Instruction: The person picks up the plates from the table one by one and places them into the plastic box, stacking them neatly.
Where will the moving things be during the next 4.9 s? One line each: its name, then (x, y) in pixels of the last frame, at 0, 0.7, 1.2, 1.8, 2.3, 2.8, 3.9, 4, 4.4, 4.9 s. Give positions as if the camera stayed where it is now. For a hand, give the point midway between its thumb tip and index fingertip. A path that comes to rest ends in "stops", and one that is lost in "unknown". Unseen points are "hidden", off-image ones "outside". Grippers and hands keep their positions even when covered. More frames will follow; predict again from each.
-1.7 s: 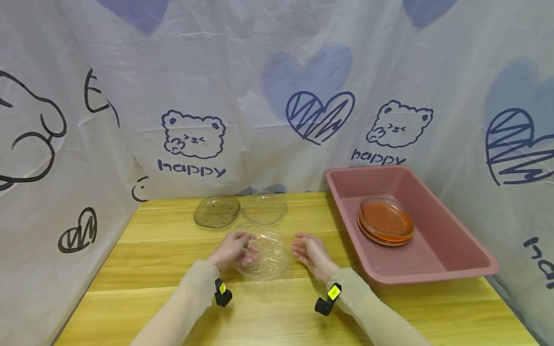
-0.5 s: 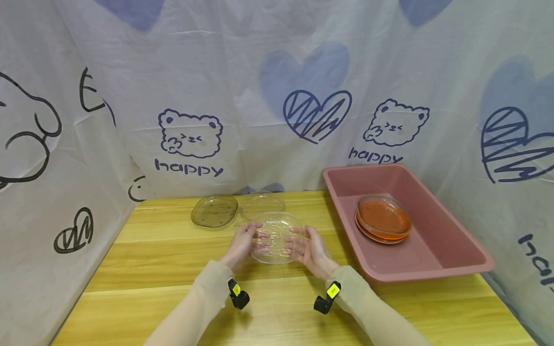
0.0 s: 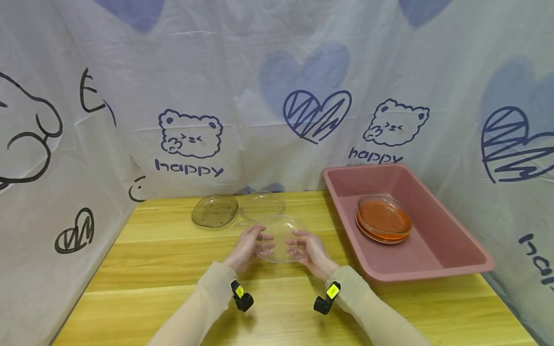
clear textured plastic plate: (280, 239) (280, 236) (286, 224) (311, 201) (344, 189) (363, 190) (387, 196) (387, 197) (385, 200) (384, 206)
left hand: (264, 226) (257, 219) (256, 213) (273, 205) (296, 206) (324, 215) (346, 241) stops
right hand: (292, 233) (295, 230) (300, 219) (323, 199) (352, 189) (370, 190) (393, 192) (395, 194) (395, 196) (395, 199)

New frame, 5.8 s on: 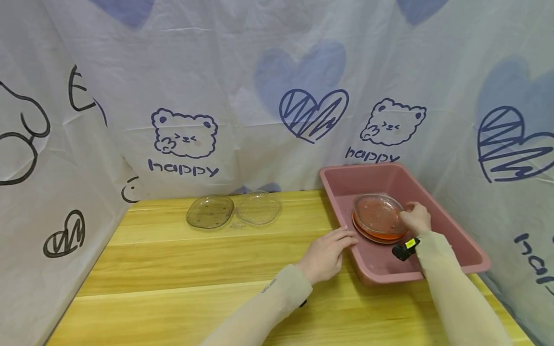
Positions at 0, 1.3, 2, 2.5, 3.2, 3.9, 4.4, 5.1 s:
clear plastic plate: (258, 208) (258, 208) (258, 208) (258, 208) (258, 208) (258, 208) (259, 215) (257, 241)
left hand: (343, 241) (343, 241) (342, 241) (317, 231) (260, 220) (256, 227) (250, 233) (236, 246)
right hand: (396, 208) (395, 214) (396, 204) (374, 190) (310, 192) (287, 220) (284, 226) (281, 230)

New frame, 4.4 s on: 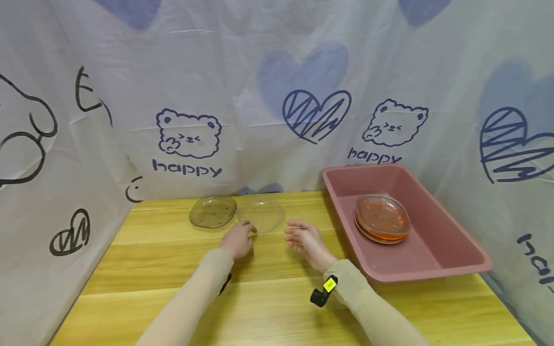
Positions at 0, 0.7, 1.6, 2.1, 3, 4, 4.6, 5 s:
clear plastic plate: (261, 214) (260, 240) (262, 244) (262, 243) (257, 245) (256, 246) (254, 246) (260, 241)
left hand: (253, 233) (239, 245) (245, 238) (245, 239) (242, 233) (240, 235) (238, 234) (244, 230)

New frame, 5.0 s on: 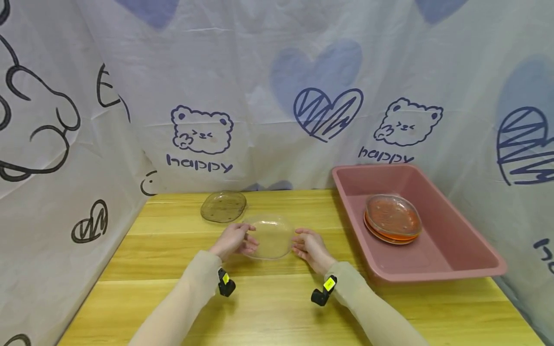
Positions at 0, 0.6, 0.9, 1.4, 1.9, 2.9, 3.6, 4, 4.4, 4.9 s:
clear plastic plate: (269, 236) (279, 231) (280, 233) (282, 235) (282, 234) (297, 208) (349, 186) (369, 188) (382, 193) (393, 197)
left hand: (253, 226) (262, 218) (261, 219) (264, 221) (260, 217) (268, 212) (304, 208) (332, 218) (350, 229) (352, 235)
right hand: (293, 231) (297, 222) (297, 220) (293, 227) (295, 226) (313, 205) (356, 186) (377, 189) (388, 192) (398, 193)

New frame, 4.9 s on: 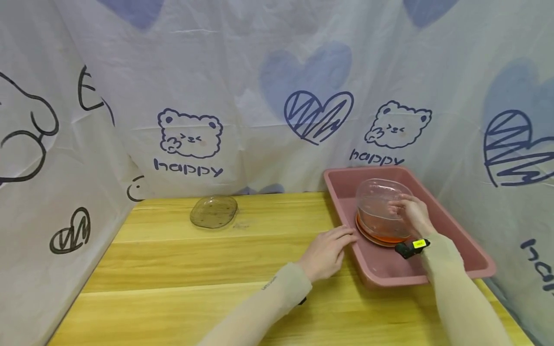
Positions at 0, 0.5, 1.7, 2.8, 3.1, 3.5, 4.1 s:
clear plastic plate: (384, 199) (387, 202) (384, 211) (383, 216) stops
left hand: (345, 239) (344, 239) (344, 239) (344, 239) (343, 239) (343, 238) (311, 226)
right hand: (389, 195) (394, 198) (395, 203) (397, 216) (399, 217) (399, 215) (387, 193)

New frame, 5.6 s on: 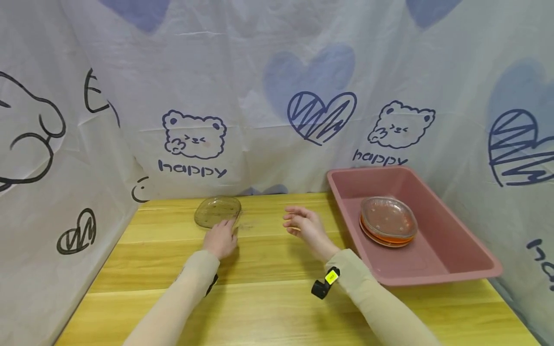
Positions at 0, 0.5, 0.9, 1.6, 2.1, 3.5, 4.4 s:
smoky brown translucent plate: (217, 211) (217, 211) (220, 215) (221, 229) (222, 231) (222, 231) (224, 236)
left hand: (235, 224) (233, 226) (230, 231) (218, 235) (205, 225) (206, 239) (206, 230)
right hand: (285, 211) (281, 223) (278, 227) (267, 233) (264, 232) stops

